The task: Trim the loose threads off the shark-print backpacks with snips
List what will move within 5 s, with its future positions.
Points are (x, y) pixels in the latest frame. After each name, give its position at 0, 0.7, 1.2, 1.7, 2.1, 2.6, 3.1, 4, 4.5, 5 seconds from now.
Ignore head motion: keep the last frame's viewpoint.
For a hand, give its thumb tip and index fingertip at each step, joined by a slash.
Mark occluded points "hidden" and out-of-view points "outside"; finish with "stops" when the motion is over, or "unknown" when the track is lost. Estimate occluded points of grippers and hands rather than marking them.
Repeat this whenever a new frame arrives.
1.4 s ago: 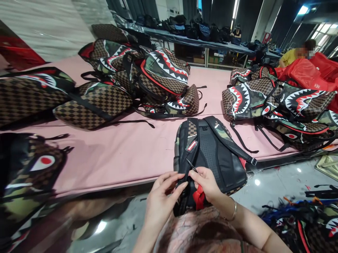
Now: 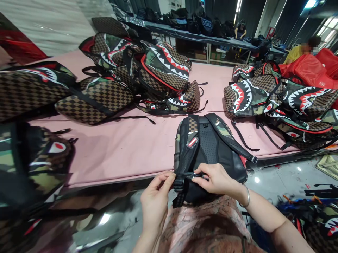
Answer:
black thread snips with red tie: (195, 176) (195, 159) (192, 153) (183, 168) (181, 170) (181, 160) (198, 173) (193, 195) (206, 179) (194, 193)
left hand: (174, 175)/(173, 178) (181, 179)/(173, 170) (170, 178)/(170, 174) (170, 180)/(171, 176) (172, 179)/(173, 176) (168, 218)/(162, 199) (119, 233)/(118, 203) (184, 203)/(179, 180) (176, 197)/(183, 192) (188, 205)/(188, 221)
right hand: (193, 180)/(194, 175) (187, 163)/(191, 166) (186, 158)/(187, 155) (184, 169)/(183, 168) (182, 172)/(181, 170) (180, 164)/(180, 161) (195, 177)/(195, 171) (191, 200)/(188, 195) (204, 183)/(203, 179) (198, 194)/(193, 192)

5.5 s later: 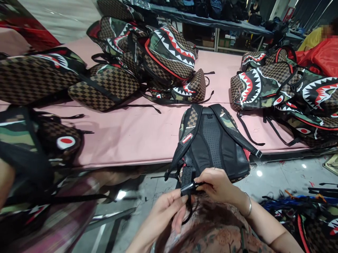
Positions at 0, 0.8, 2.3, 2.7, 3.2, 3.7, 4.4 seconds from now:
black thread snips with red tie: (193, 186) (209, 171) (191, 163) (194, 161) (195, 159) (187, 164) (178, 182)
right hand: (198, 186)/(194, 185) (206, 175)/(206, 172) (189, 165)/(191, 163) (189, 166)/(191, 165) (189, 164)/(193, 166) (181, 169)/(183, 164) (179, 184)/(176, 183)

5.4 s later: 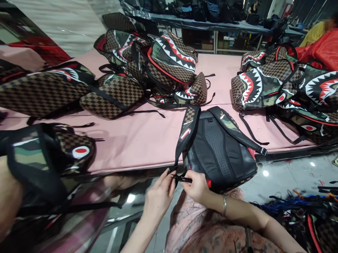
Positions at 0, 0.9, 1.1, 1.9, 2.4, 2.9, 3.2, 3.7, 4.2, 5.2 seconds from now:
black thread snips with red tie: (183, 179) (185, 189) (196, 180) (189, 174) (192, 172) (218, 152) (218, 160) (212, 171) (214, 197) (262, 149)
left hand: (173, 181)/(176, 175) (182, 180)/(181, 184) (178, 178)/(181, 176) (180, 177)/(185, 175) (181, 177)/(183, 178) (165, 184)/(168, 184) (201, 174)/(197, 174) (183, 182)/(183, 185) (182, 198)/(179, 203) (215, 192)/(218, 175)
right hand: (182, 183)/(183, 184) (189, 194)/(187, 198) (191, 185)/(189, 180) (190, 178)/(193, 174) (191, 176)/(194, 175) (217, 153)/(217, 154) (217, 163)/(217, 160) (211, 173)/(212, 170) (216, 202)/(216, 197) (256, 151)/(256, 147)

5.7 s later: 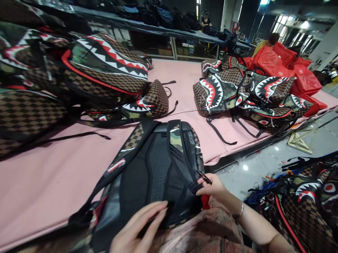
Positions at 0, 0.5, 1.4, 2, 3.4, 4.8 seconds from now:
shark-print backpack with black padded back: (154, 185) (148, 190) (150, 188) (152, 188) (146, 189) (148, 189)
black thread snips with red tie: (204, 178) (199, 191) (199, 188) (203, 194) (195, 181) (190, 194)
left hand: (157, 222)/(162, 208) (182, 199)/(185, 198) (183, 198)/(184, 201) (167, 191)/(173, 201) (174, 185)/(172, 188) (179, 189)/(176, 186)
right hand: (194, 196)/(195, 186) (186, 208)/(188, 198) (198, 196)/(199, 189) (195, 212)/(194, 192) (194, 183)/(193, 180) (188, 194)/(190, 193)

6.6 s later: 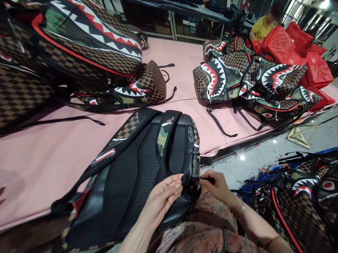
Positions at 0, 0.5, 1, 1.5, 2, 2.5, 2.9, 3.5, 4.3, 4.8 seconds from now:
shark-print backpack with black padded back: (140, 179) (141, 181) (142, 180) (143, 179) (145, 178) (146, 178) (147, 177) (146, 178) (150, 177) (150, 176)
black thread snips with red tie: (205, 179) (205, 180) (205, 174) (198, 178) (198, 176) (200, 174) (197, 175) (197, 174) (205, 173) (200, 179)
left hand: (183, 184)/(185, 178) (185, 184)/(185, 179) (186, 183)/(185, 176) (183, 184)/(185, 175) (183, 183)/(186, 174) (183, 182)/(186, 174) (183, 181)/(186, 174) (184, 181)/(188, 174) (190, 181)/(187, 177) (186, 178)/(184, 175)
right hand: (200, 182)/(200, 182) (198, 183)/(199, 183) (199, 179)/(199, 176) (201, 183)/(199, 176) (201, 181)/(200, 175) (202, 179)/(200, 174) (202, 180)/(201, 173) (201, 179)/(203, 174) (202, 176)/(202, 173) (198, 186)/(197, 177)

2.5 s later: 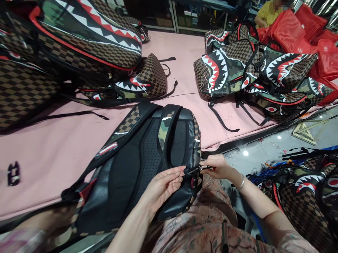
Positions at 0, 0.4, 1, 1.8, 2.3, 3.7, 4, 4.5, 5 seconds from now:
shark-print backpack with black padded back: (144, 171) (145, 170) (145, 171) (147, 170) (148, 169) (144, 171) (143, 171) (135, 175) (125, 179)
black thread snips with red tie: (199, 168) (196, 169) (196, 168) (204, 167) (199, 173) (207, 173) (205, 189) (219, 166) (201, 172)
left hand: (181, 175)/(184, 168) (182, 175)/(185, 167) (183, 175)/(187, 168) (188, 174)/(185, 170) (184, 171)/(183, 169) (172, 180)/(177, 175) (178, 196)/(186, 183) unknown
right hand: (200, 173)/(199, 168) (200, 174)/(200, 167) (199, 173)/(202, 169) (200, 170)/(201, 167) (196, 180)/(197, 171) (203, 176)/(202, 174) (197, 199)/(199, 196) (217, 170)/(212, 175) (196, 177)/(194, 171)

